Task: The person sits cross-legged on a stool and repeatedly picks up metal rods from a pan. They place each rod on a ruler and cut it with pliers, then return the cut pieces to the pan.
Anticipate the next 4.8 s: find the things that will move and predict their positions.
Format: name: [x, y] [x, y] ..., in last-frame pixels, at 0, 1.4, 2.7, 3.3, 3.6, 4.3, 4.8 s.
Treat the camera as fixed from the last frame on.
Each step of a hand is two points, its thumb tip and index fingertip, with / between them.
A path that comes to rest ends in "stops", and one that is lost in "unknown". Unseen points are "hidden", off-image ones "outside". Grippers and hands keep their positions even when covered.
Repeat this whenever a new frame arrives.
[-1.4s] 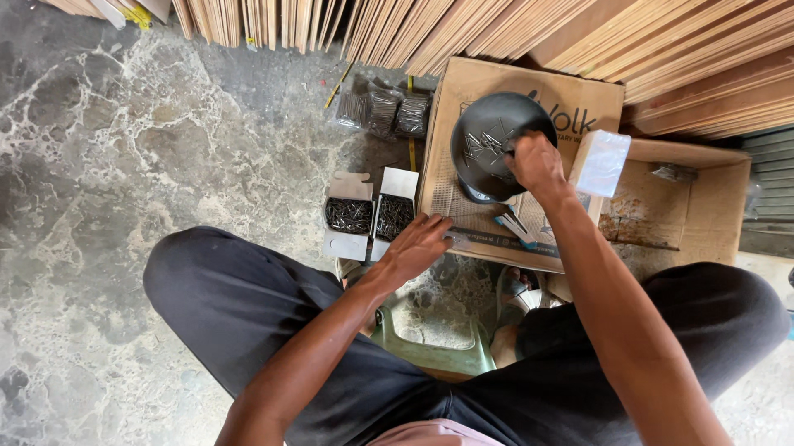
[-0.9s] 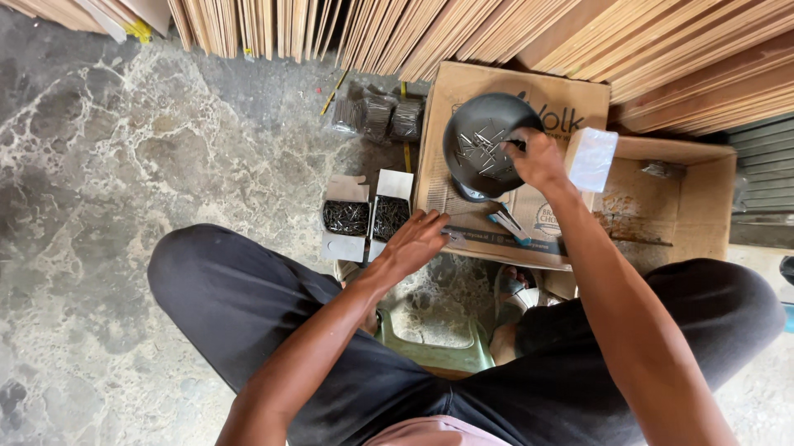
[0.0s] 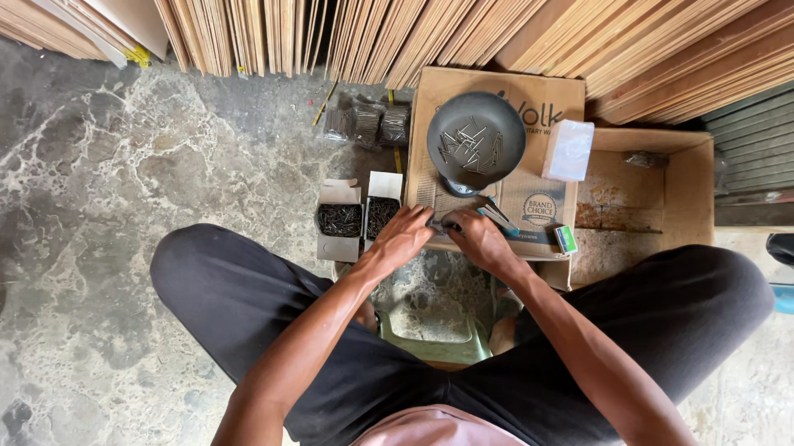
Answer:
right hand: [443, 231]/[442, 223] [448, 247]/[437, 228] [449, 238]/[440, 239] [447, 248]/[434, 237] [450, 251]/[439, 243] [457, 245]/[454, 243] [481, 165]/[492, 166]

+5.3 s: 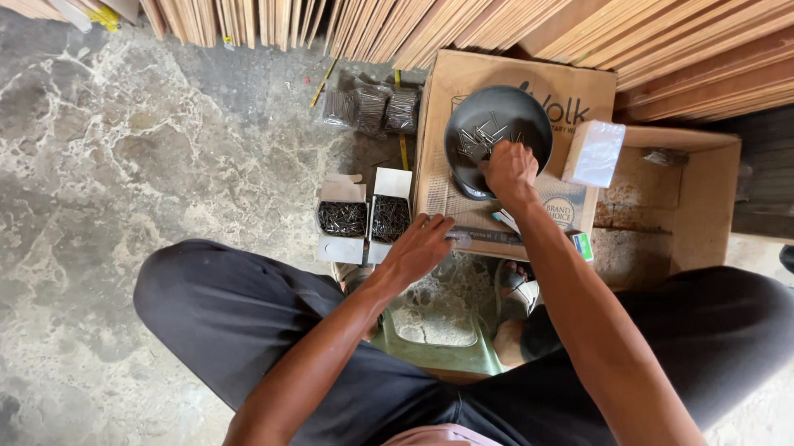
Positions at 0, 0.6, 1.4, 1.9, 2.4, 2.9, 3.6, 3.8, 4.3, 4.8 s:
pinch of metal nails: hidden [509, 161] [466, 240] hidden hidden hidden hidden hidden hidden hidden
left hand: [435, 242]/[431, 246] [449, 240]/[443, 253] [450, 244]/[444, 255] [449, 245]/[444, 254] [445, 248]/[448, 252] [445, 247]/[455, 244] [440, 246]/[444, 245] [436, 245]/[438, 245] [435, 243]/[436, 243] [444, 252]/[445, 261]
right hand: [481, 165]/[500, 163] [501, 165]/[505, 152] [466, 243]/[463, 236] [466, 245]/[462, 245] [469, 255]/[464, 252] [473, 250]/[471, 249] [480, 164]/[480, 153] [472, 158]/[473, 150] [483, 154]/[489, 142] [477, 224]/[478, 216]

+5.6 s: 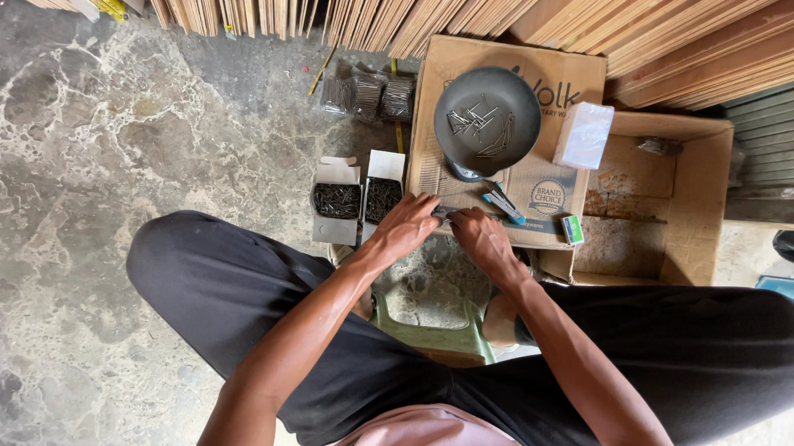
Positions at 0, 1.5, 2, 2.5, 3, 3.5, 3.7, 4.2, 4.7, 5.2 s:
pinch of metal nails: hidden hidden [492, 129] [475, 202] hidden hidden hidden hidden hidden hidden
right hand: [452, 226]/[450, 222] [477, 157]/[492, 143] [485, 135]/[490, 126] [465, 207]/[459, 197] [453, 229]/[452, 228] [453, 227]/[450, 227] [451, 225]/[448, 222] [445, 234]/[434, 228] [452, 230]/[437, 218] [460, 233]/[440, 229]

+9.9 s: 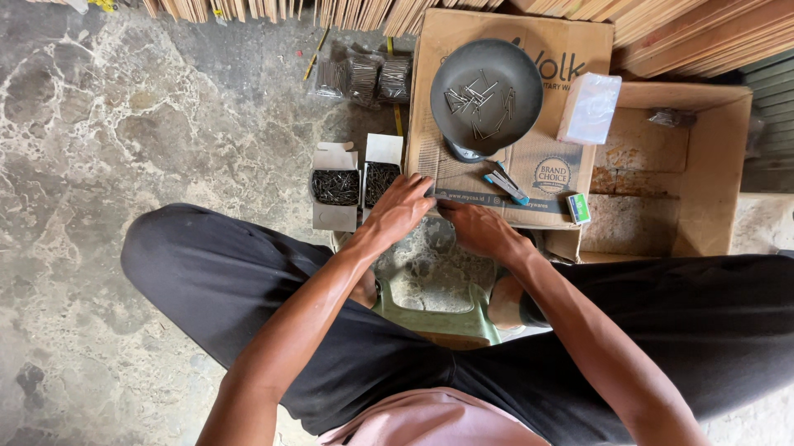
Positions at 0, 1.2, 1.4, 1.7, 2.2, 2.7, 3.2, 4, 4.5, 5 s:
right hand: [460, 223]/[440, 215] [463, 228]/[438, 211] [463, 221]/[443, 213] [461, 211]/[455, 204] [458, 204]/[461, 207] [460, 200]/[459, 199] [471, 132]/[486, 124] [453, 187]/[451, 177] [451, 204]/[452, 202] [448, 212]/[443, 211]

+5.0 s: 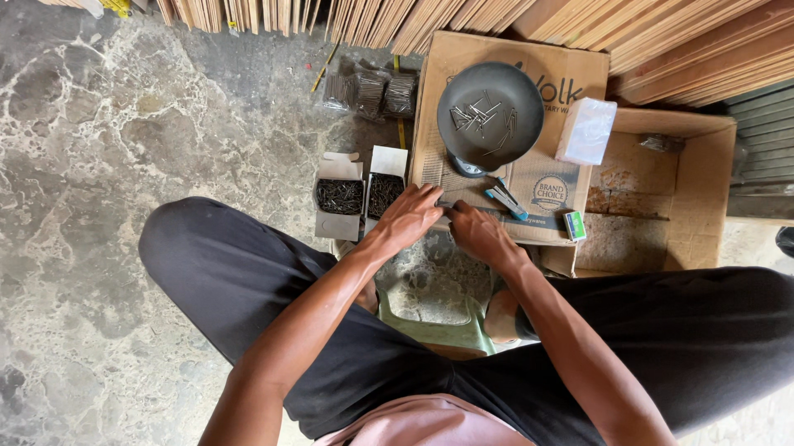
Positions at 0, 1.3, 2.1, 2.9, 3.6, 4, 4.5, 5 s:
pinch of metal nails: hidden hidden hidden [505, 130] [494, 124] [460, 208] [446, 214] hidden
right hand: [451, 224]/[446, 223] [463, 192]/[459, 186] [476, 148]/[478, 141] [499, 138]/[506, 133] [488, 133]/[498, 118] [456, 221]/[453, 212] [448, 223]/[448, 213] [453, 223]/[453, 223]

